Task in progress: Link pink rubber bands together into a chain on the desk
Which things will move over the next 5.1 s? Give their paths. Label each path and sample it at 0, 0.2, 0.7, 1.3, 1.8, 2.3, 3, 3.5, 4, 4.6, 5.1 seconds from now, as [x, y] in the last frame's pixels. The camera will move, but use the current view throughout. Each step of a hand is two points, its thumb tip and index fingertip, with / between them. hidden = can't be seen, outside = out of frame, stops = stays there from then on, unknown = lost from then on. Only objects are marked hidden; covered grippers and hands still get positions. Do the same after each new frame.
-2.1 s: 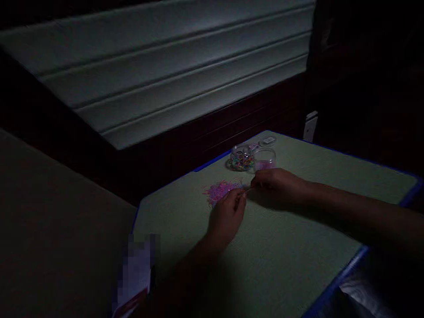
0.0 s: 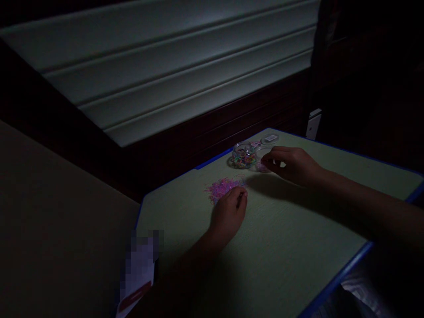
small pink rubber band: [262, 163] [270, 152] [273, 150] hidden hidden hidden hidden hidden hidden hidden hidden
right hand: [269, 165]/[264, 163] [276, 152]/[272, 152] [278, 151]/[277, 150] [277, 150]/[275, 149] [269, 165]/[263, 163] [255, 182]/[249, 178] [252, 186]/[249, 186] [256, 187]/[254, 187] [257, 187]/[254, 186] [254, 188]/[250, 188] [253, 193]/[247, 192]

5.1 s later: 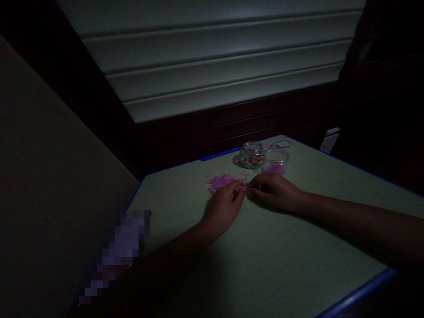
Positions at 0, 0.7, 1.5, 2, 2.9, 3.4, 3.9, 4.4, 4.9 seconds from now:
right hand: [255, 193]/[249, 191] [258, 186]/[251, 181] [253, 185]/[248, 185] [255, 183]/[251, 188] [254, 184]/[251, 188] [254, 186]/[251, 188] [254, 187]/[252, 189] [255, 182]/[251, 185] [254, 182]/[257, 194]

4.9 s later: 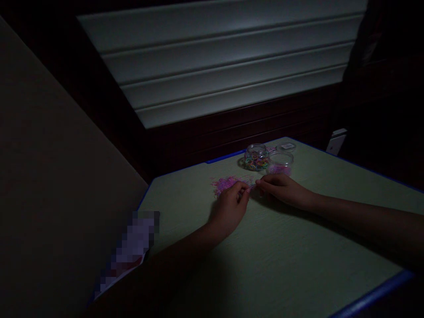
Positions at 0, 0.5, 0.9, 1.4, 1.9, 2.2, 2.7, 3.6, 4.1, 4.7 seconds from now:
small pink rubber band: [253, 186] [253, 187] [254, 187] [254, 187] [254, 187] [254, 187] [253, 191] [252, 190] [253, 186] [261, 182]
right hand: [259, 183]/[262, 195] [259, 185]/[264, 196] [258, 187]/[262, 197] [259, 184]/[264, 196] [258, 185]/[262, 196] [257, 189]/[256, 194] [258, 194]/[255, 197] [258, 192]/[255, 194] [259, 188]/[256, 190] [268, 183]/[264, 186]

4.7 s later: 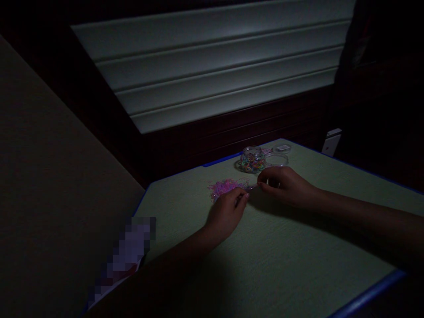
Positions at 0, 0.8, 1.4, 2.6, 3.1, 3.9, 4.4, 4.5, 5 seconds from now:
small pink rubber band: [257, 185] [283, 155] [282, 155] hidden hidden hidden hidden hidden hidden
right hand: [263, 185]/[260, 188] [287, 154]/[285, 154] [286, 156]/[284, 155] [266, 189]/[258, 184] [260, 203]/[256, 202] stops

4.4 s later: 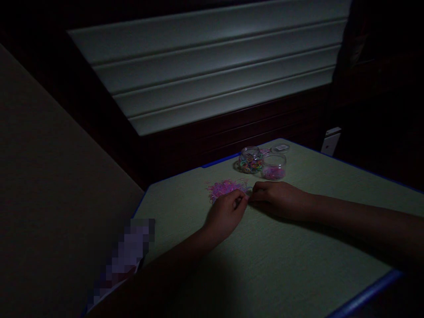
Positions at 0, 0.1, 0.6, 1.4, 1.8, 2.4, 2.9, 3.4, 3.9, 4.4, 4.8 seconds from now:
right hand: [257, 205]/[251, 205] [256, 204]/[252, 204] [258, 202]/[254, 203] [260, 198]/[256, 197] stops

